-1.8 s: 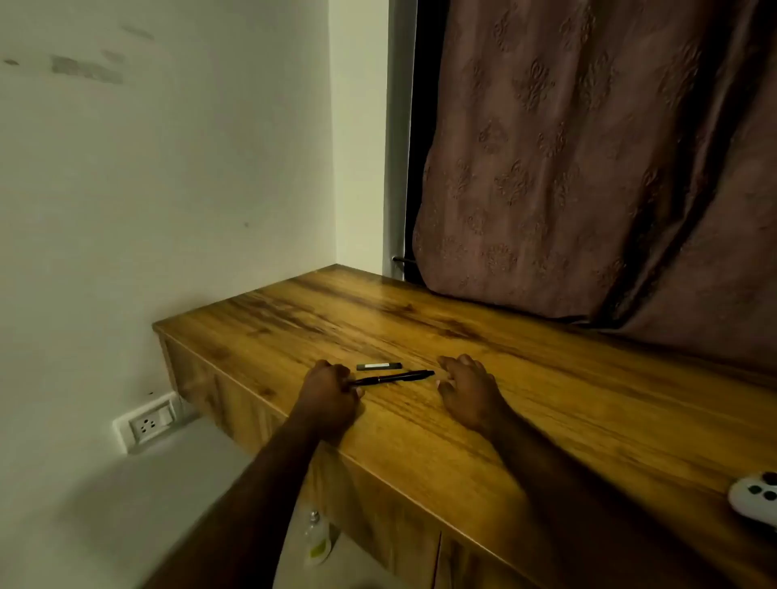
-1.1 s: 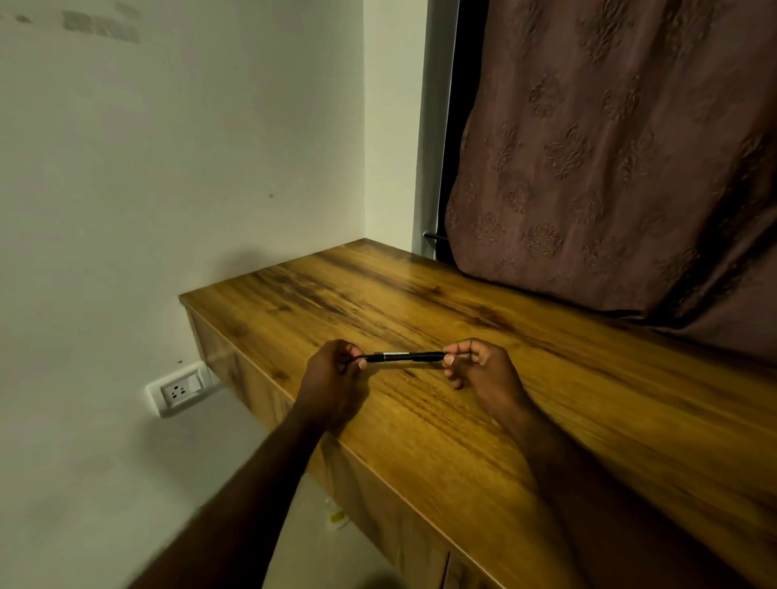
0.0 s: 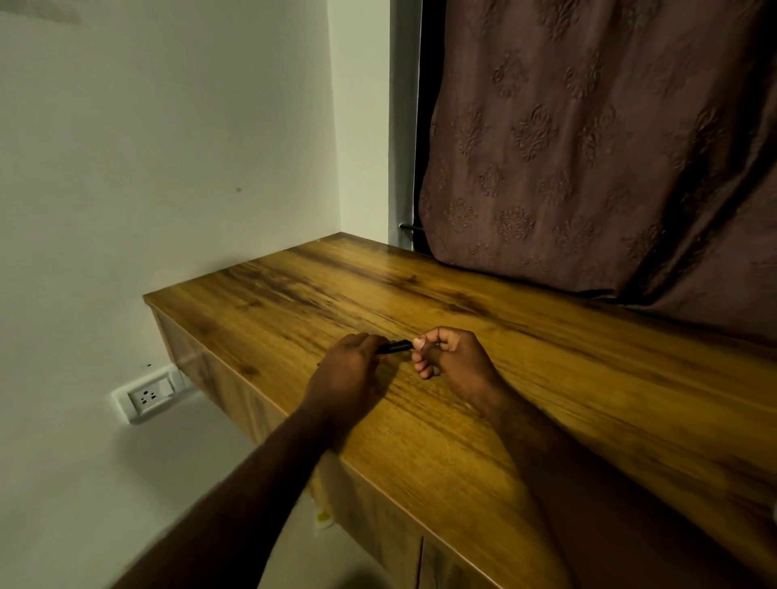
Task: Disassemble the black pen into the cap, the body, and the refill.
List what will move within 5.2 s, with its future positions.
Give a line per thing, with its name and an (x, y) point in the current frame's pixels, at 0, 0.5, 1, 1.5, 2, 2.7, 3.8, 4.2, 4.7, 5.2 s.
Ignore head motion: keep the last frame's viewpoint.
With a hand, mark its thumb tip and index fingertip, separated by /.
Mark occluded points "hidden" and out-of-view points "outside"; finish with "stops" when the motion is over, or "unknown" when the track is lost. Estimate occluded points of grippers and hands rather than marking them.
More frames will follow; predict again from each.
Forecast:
black pen body: (388, 349) (395, 355) (394, 353) (394, 359) (390, 358) (394, 353) (400, 364) (389, 366) (390, 366) (396, 361)
lead refill case with white label: (381, 345) (381, 345) (381, 345) (381, 345) (381, 345) (381, 345) (381, 345) (384, 345) (372, 322) (386, 351)
small black pen cap: hidden (435, 337) (431, 337) (462, 347) (458, 344) hidden hidden hidden hidden hidden
square black refill case lid: (394, 344) (394, 344) (394, 344) (394, 344) (394, 344) (394, 344) (394, 344) (395, 345) (383, 317) (401, 342)
left hand: (391, 360)/(390, 345) (395, 359)/(370, 311) (401, 360)/(399, 340) (398, 359)/(401, 339) (396, 361)/(398, 340) (399, 362)/(401, 343) (392, 362)/(393, 353) (375, 331)/(376, 323) (368, 326)/(363, 329) (388, 358)/(389, 358)
right hand: (415, 342)/(412, 347) (435, 342)/(430, 334) (434, 334)/(430, 337) (464, 341)/(457, 333) (474, 329)/(471, 322) (426, 349)/(423, 351) (454, 339)/(451, 338) (419, 348)/(414, 338) (419, 357)/(412, 353) (417, 327)/(411, 336)

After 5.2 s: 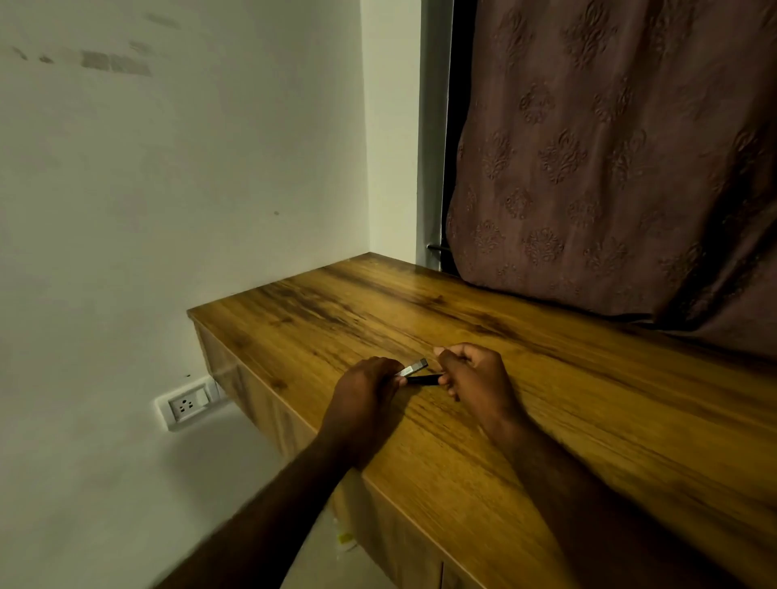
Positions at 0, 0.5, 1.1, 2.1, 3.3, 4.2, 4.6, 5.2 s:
lead refill case with white label: (409, 370) (411, 384) (403, 380) (427, 383) (430, 377) (427, 371) (422, 368) (415, 365)
square black refill case lid: (424, 362) (423, 376) hidden hidden hidden (451, 399) stops
left hand: (410, 377)/(412, 378) (416, 385)/(413, 390) (404, 379)/(411, 369) (413, 390)/(422, 381) (414, 386)/(424, 372) (409, 381)/(418, 367) (407, 379)/(414, 362) (408, 373)/(412, 358)
right hand: (441, 348)/(435, 356) (445, 357)/(439, 364) (440, 382)/(437, 393) (441, 382)/(435, 383) (442, 371)/(438, 374) (444, 364)/(437, 368) (442, 370)/(434, 372) (448, 354)/(445, 357)

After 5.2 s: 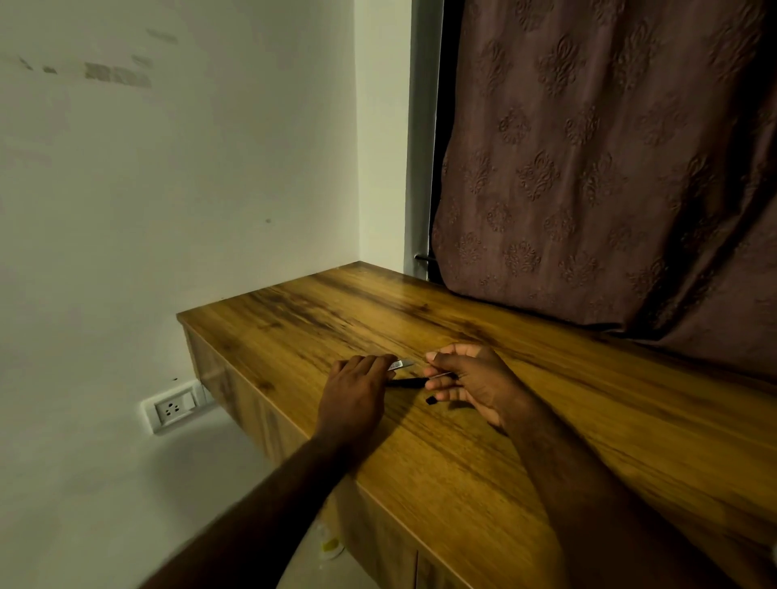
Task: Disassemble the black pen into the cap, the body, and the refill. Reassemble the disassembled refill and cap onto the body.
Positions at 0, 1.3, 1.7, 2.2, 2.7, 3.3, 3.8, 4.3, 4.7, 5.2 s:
lead refill case with white label: (396, 366) (381, 350) (423, 364) (417, 364) (396, 343) (401, 349) (400, 350) (399, 358) (400, 358) (412, 364)
square black refill case lid: (431, 401) (431, 401) (431, 401) (431, 401) (431, 401) (431, 401) (431, 401) (431, 401) (429, 384) (427, 362)
left hand: (390, 373)/(394, 359) (375, 351)/(378, 347) (422, 364)/(426, 355) (410, 364)/(415, 361) (393, 350)/(392, 340) (398, 355)/(396, 347) (397, 356)/(395, 347) (393, 363)/(395, 353) (392, 364)/(397, 354) (405, 370)/(408, 363)
right hand: (428, 356)/(425, 359) (466, 350)/(458, 355) (510, 345)/(506, 345) (496, 348)/(489, 351) (492, 366)/(488, 369) (482, 384)/(482, 390) (478, 381)/(480, 389) (444, 366)/(446, 375) (428, 395)/(430, 396) (430, 358)/(429, 353)

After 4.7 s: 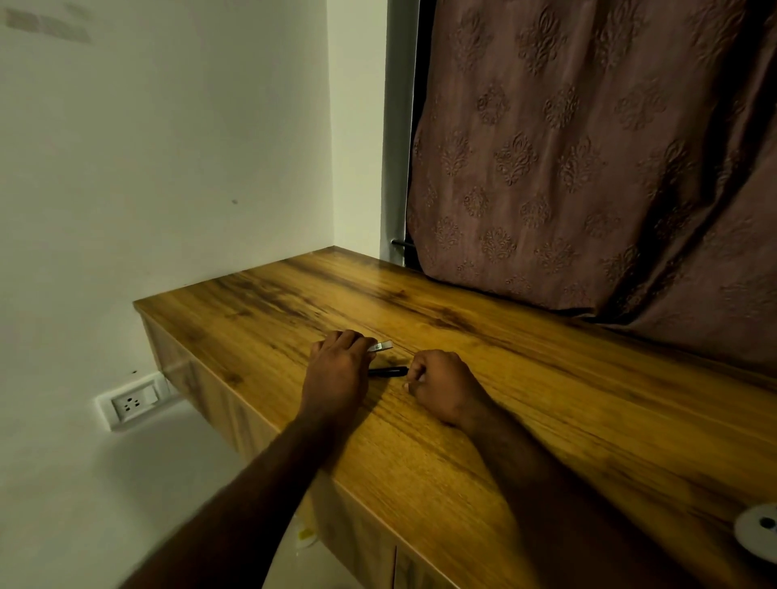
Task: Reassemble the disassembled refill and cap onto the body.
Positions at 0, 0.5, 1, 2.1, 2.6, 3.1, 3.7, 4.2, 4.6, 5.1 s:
black pen body: (378, 373) (378, 373) (378, 373) (383, 373) (387, 372) (382, 360) (375, 340) stops
lead refill case with white label: (378, 347) (389, 353) (390, 352) (341, 343) stops
square black refill case lid: (407, 372) (405, 350) (405, 349) (366, 342) (366, 342) hidden hidden hidden hidden hidden
left hand: (368, 354)/(374, 343) (382, 360)/(386, 353) (380, 358)/(384, 347) (388, 378)/(384, 364) (385, 376)/(385, 371) (392, 367)/(382, 362) (390, 354)/(380, 347) (388, 346)/(378, 346) (393, 347)/(378, 350) (395, 351)/(384, 344)
right hand: (406, 385)/(408, 386) (409, 347)/(407, 342) (410, 343)/(410, 340) (458, 363)/(456, 364) (451, 370)/(458, 374) (443, 348)/(439, 348) (425, 325)/(427, 317) (404, 333)/(401, 331) stops

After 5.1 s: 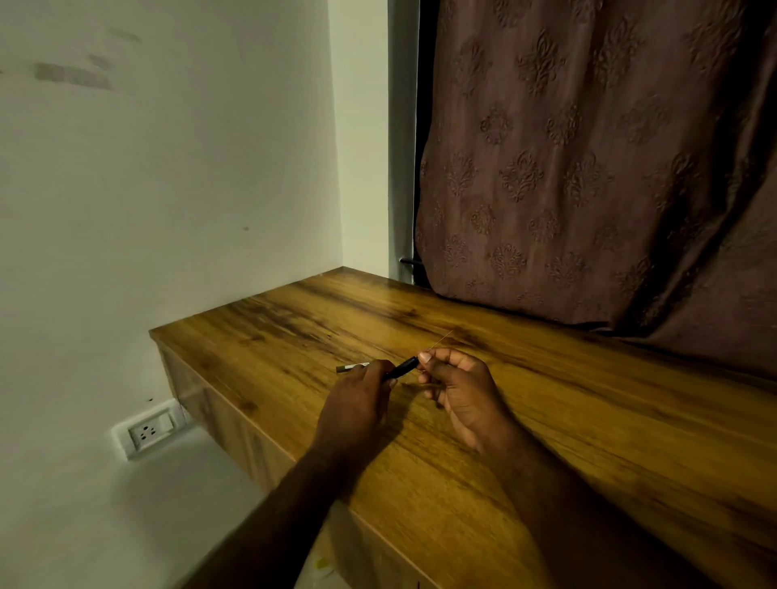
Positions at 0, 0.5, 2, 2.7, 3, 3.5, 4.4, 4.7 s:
left hand: (410, 376)/(398, 368) (394, 378)/(394, 367) (399, 377)/(396, 369) (398, 383)/(393, 364) (399, 382)/(393, 371) (405, 385)/(397, 368) (391, 394)/(399, 380) (401, 387)/(399, 378)
right hand: (420, 356)/(416, 355) (416, 357)/(414, 354) (428, 360)/(419, 368) (465, 387)/(464, 388) (470, 381)/(467, 387) (438, 365)/(435, 355) (428, 377)/(424, 380) (430, 369)/(426, 376)

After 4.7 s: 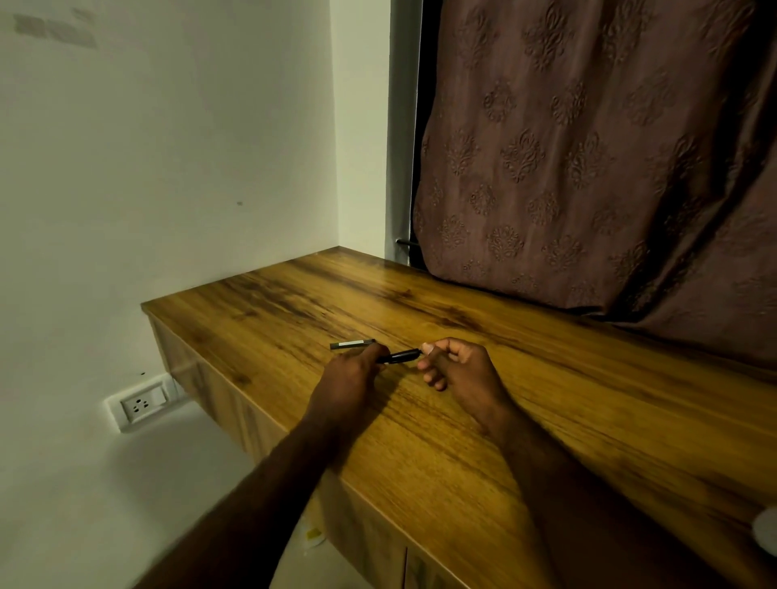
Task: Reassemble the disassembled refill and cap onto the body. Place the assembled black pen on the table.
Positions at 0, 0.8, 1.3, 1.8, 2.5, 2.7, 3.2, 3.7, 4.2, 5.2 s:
black pen body: (393, 358) (389, 354) (388, 357) (386, 355) (391, 357) (391, 357) (393, 361) (391, 359) (392, 356) (435, 344)
small black pen cap: hidden hidden (451, 355) (430, 343) (422, 348) (421, 351) (420, 355) (420, 350) (429, 341) (463, 301)
left hand: (394, 363)/(393, 354) (385, 358)/(387, 344) (395, 354)/(391, 350) (393, 362)/(386, 347) (396, 361)/(392, 362) (392, 358)/(392, 356) (395, 361)/(393, 358) (394, 362)/(394, 352) (393, 360)/(388, 339) (356, 351)/(358, 365)
right hand: (424, 347)/(420, 353) (456, 331)/(449, 348) (449, 356)/(443, 354) (435, 344)/(428, 339) (427, 349)/(426, 344) (424, 350)/(421, 347) (421, 347)/(420, 360) (424, 342)/(422, 352) (432, 330)/(430, 336) (450, 314)/(442, 318)

